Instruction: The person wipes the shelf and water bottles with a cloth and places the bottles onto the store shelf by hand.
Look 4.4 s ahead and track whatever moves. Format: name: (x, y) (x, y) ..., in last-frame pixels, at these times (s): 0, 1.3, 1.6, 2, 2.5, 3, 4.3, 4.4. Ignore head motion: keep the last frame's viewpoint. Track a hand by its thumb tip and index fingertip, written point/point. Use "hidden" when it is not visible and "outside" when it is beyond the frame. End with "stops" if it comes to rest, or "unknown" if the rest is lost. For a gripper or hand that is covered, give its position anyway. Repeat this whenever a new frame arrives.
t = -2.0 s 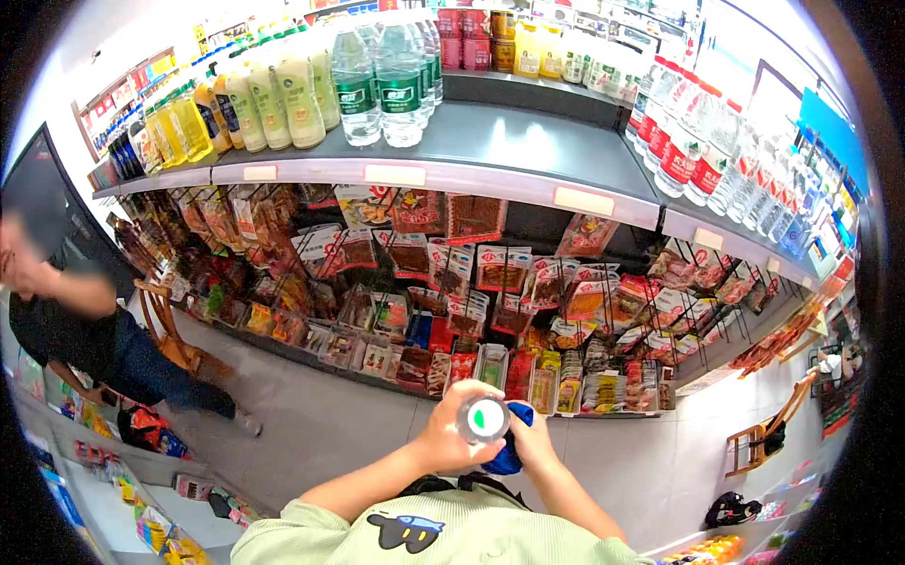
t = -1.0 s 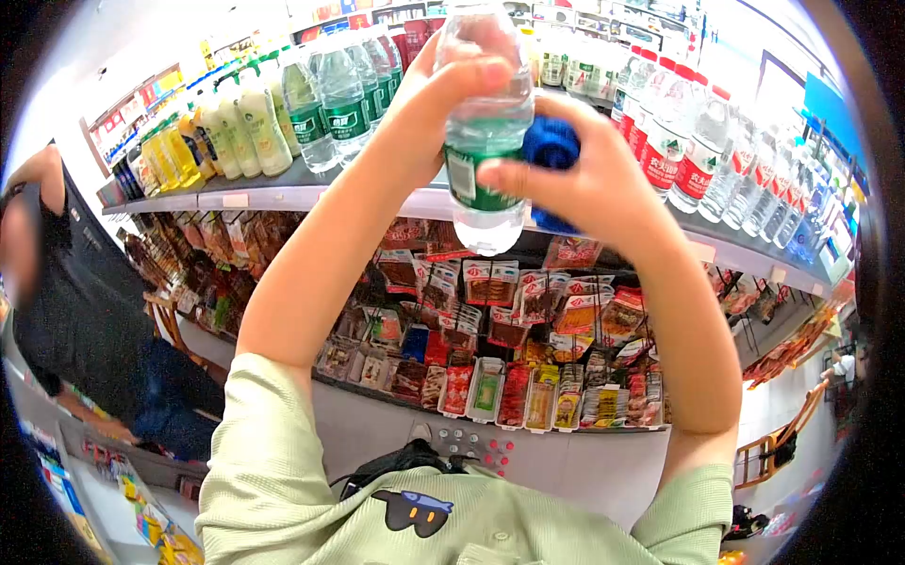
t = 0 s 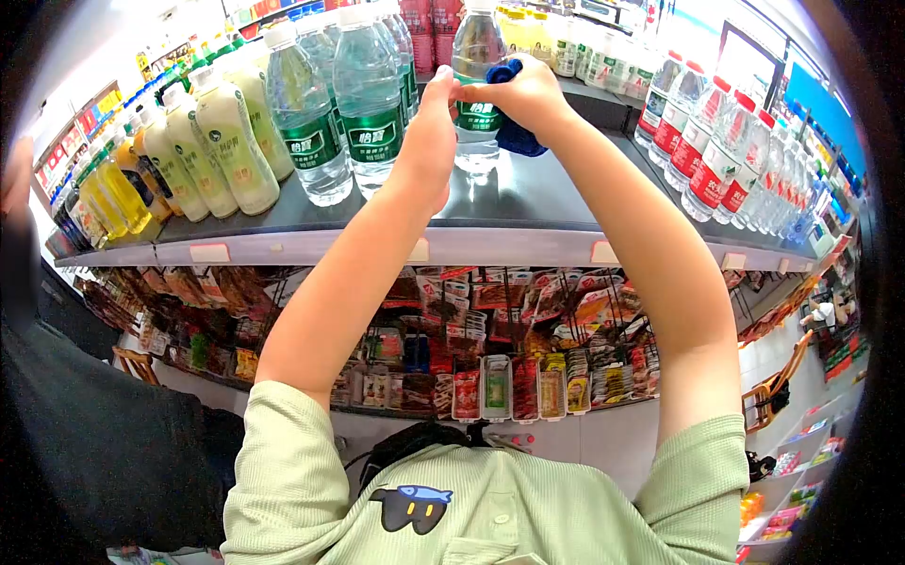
blue cloth: (515, 120) (468, 81) (465, 79) (459, 78) (459, 78) (473, 81) (620, 496) (608, 496)
green-label water bottle: (478, 96) (445, 70) (443, 66) (437, 64) (438, 65) (446, 66) hidden hidden
left hand: (443, 64)/(461, 79) (475, 67)/(445, 91) (466, 62)/(440, 85) (464, 61)/(439, 83) (465, 62)/(439, 84) (474, 64)/(446, 85) (503, 461)/(507, 479) (499, 459)/(505, 474)
right hand: (459, 94)/(494, 79) (455, 104)/(446, 93) (454, 93)/(442, 89) (452, 67)/(435, 71) (453, 77)/(435, 74) (466, 66)/(465, 71) (598, 492)/(590, 489) (587, 488)/(579, 488)

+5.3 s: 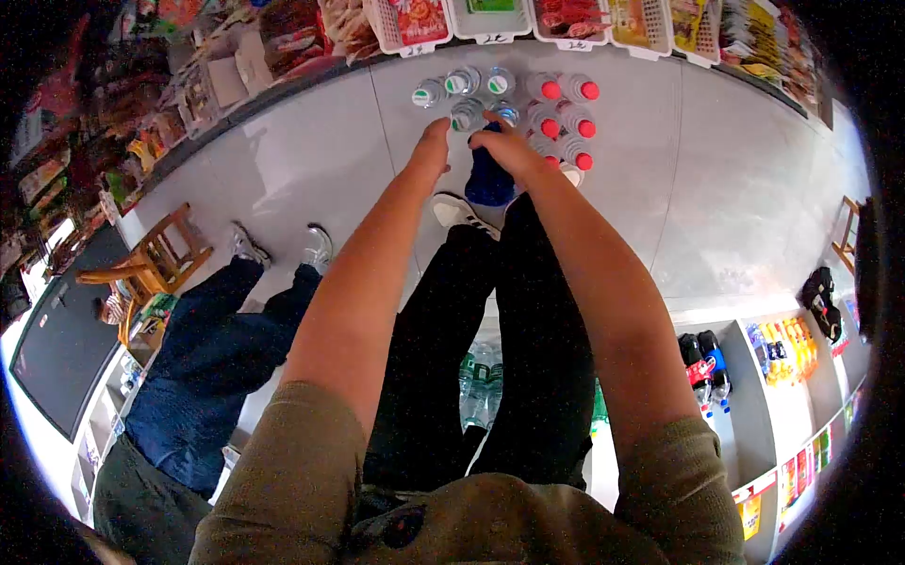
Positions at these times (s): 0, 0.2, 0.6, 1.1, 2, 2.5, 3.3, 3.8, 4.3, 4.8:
blue cloth: (489, 175) (475, 164) (475, 184) (389, 383) hidden hidden hidden hidden hidden hidden
green-label water bottle: (465, 117) (465, 114) (461, 121) (371, 362) hidden hidden hidden hidden hidden hidden
left hand: (449, 110)/(448, 116) (451, 104)/(463, 115) (438, 137)/(456, 144) (419, 351)/(394, 275) unknown
right hand: (468, 135)/(480, 108) (453, 124)/(461, 106) (443, 151)/(450, 138) (389, 425)/(387, 381) unknown

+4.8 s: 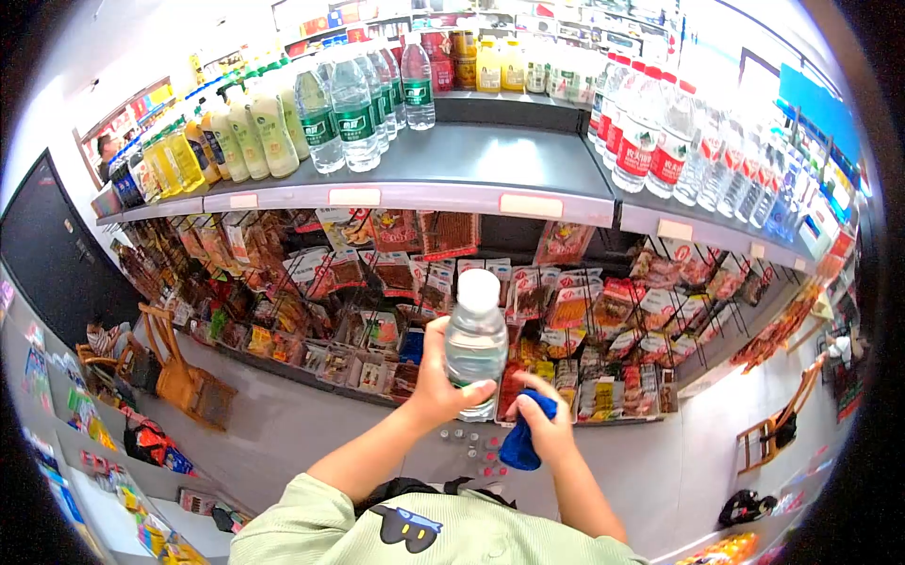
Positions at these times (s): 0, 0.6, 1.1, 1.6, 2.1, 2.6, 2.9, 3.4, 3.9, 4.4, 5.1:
blue cloth: (525, 432) (527, 210) (448, 123) (439, 131) (441, 139) (445, 143) (443, 143) (442, 145) (444, 146) (446, 146) (458, 135)
green-label water bottle: (477, 353) (466, 132) (406, 73) (401, 88) (397, 89) (402, 88) (403, 87) (405, 87) (399, 85) (405, 84) (373, 84)
left hand: (494, 379)/(458, 316) (489, 173)/(455, 113) (426, 83)/(405, 64) (417, 99)/(391, 87) (423, 127)/(396, 110) (427, 118)/(417, 114) (419, 105)/(420, 109) (418, 103)/(424, 107) (418, 103)/(422, 107) (419, 104)/(418, 106) (427, 154)/(442, 128)
right hand: (521, 394)/(521, 373) (477, 206)/(480, 149) (414, 106)/(425, 91) (413, 114)/(419, 105) (404, 120)/(421, 110) (411, 118)/(426, 112) (415, 110)/(429, 107) (416, 107)/(433, 103) unknown

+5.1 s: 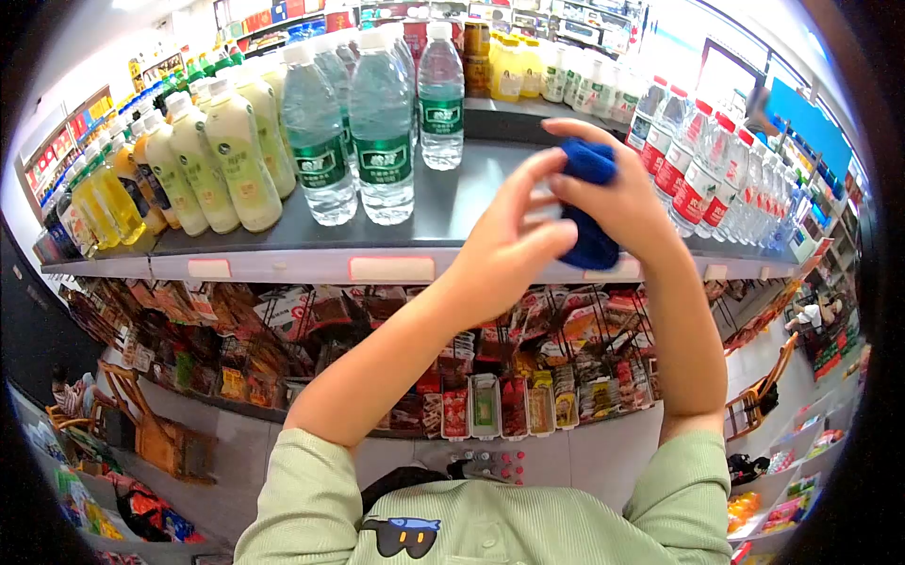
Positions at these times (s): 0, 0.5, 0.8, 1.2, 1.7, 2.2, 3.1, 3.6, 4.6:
blue cloth: (588, 209) (636, 458) (605, 484) (548, 496) (498, 493) (484, 486) (567, 509) (649, 466) (576, 513)
green-label water bottle: hidden (483, 475) (483, 475) (483, 475) (483, 475) (484, 467) (527, 494) (511, 483) (553, 505)
left hand: (570, 248)/(566, 194) (481, 434)/(482, 436) (507, 480)/(509, 483) (498, 493)/(497, 494) (486, 474)/(484, 475) (481, 466)/(483, 470) (524, 504)/(520, 480) (473, 476)/(485, 460) (547, 528)/(536, 470)
right hand: (576, 201)/(568, 150) (626, 442)/(625, 421) (592, 468)/(591, 454) (537, 486)/(536, 473) (492, 481)/(497, 470) (478, 472)/(480, 468) (545, 504)/(532, 489) (657, 454)/(657, 428) (595, 454)/(563, 459)

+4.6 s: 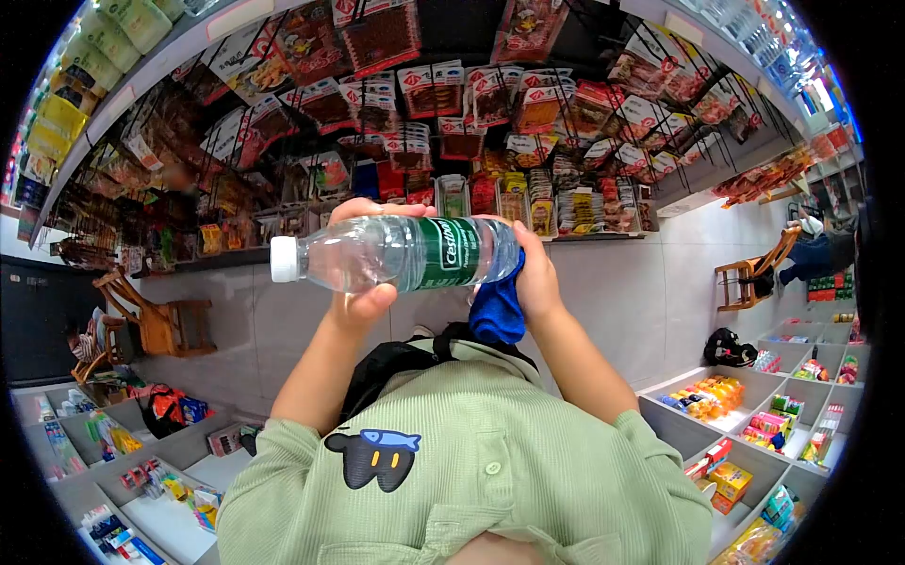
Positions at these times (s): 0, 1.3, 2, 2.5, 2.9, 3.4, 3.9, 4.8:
blue cloth: (498, 305) (551, 52) outside outside outside outside outside outside
green-label water bottle: (410, 254) outside outside outside outside stops
left hand: (397, 291)/(382, 194) outside unknown
right hand: (517, 216)/(475, 221) (508, 50)/outside outside outside outside outside outside outside

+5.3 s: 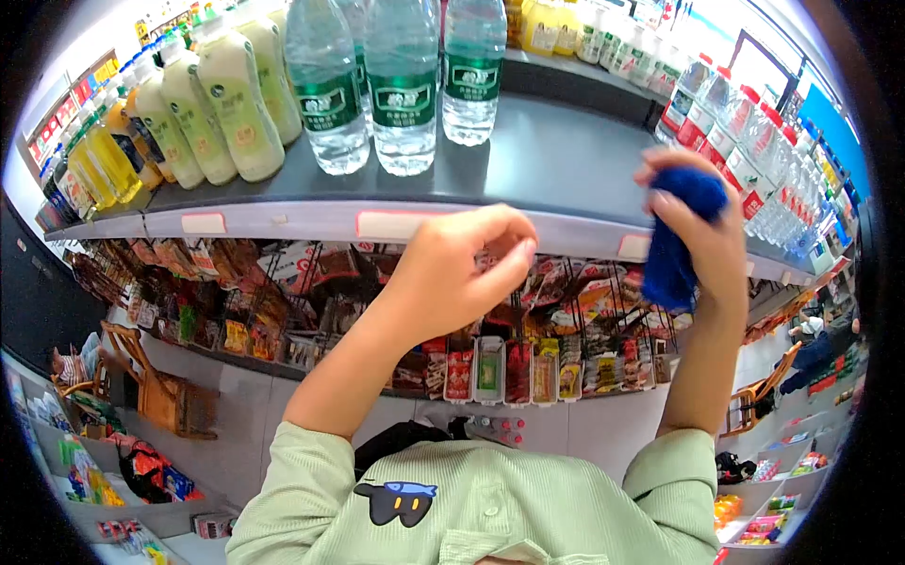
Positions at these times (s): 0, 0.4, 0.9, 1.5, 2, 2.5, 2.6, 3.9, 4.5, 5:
blue cloth: (676, 237) (652, 424) (581, 468) (509, 448) (483, 432) (485, 438) (487, 440) (644, 471) (582, 477) (551, 501)
green-label water bottle: (488, 414) (488, 414) (488, 414) (488, 414) (490, 410) (493, 413) (494, 416) (516, 439) (498, 446) (509, 500)
left hand: (520, 260)/(518, 253) (521, 399)/(520, 403) (500, 454)/(499, 457) (488, 417)/(482, 420) (489, 405)/(486, 412) (482, 417)/(482, 423) (480, 423)/(480, 426) (482, 436)/(478, 408) (440, 446)/(475, 422) (480, 533)/(495, 468)
right hand: (669, 224)/(667, 182) (643, 406)/(642, 389) (575, 454)/(571, 441) (507, 432)/(507, 421) (482, 417)/(483, 408) (482, 423)/(483, 419) (483, 426)/(484, 422) (647, 459)/(670, 427) (559, 490)/(597, 458) (595, 466)/(559, 428)

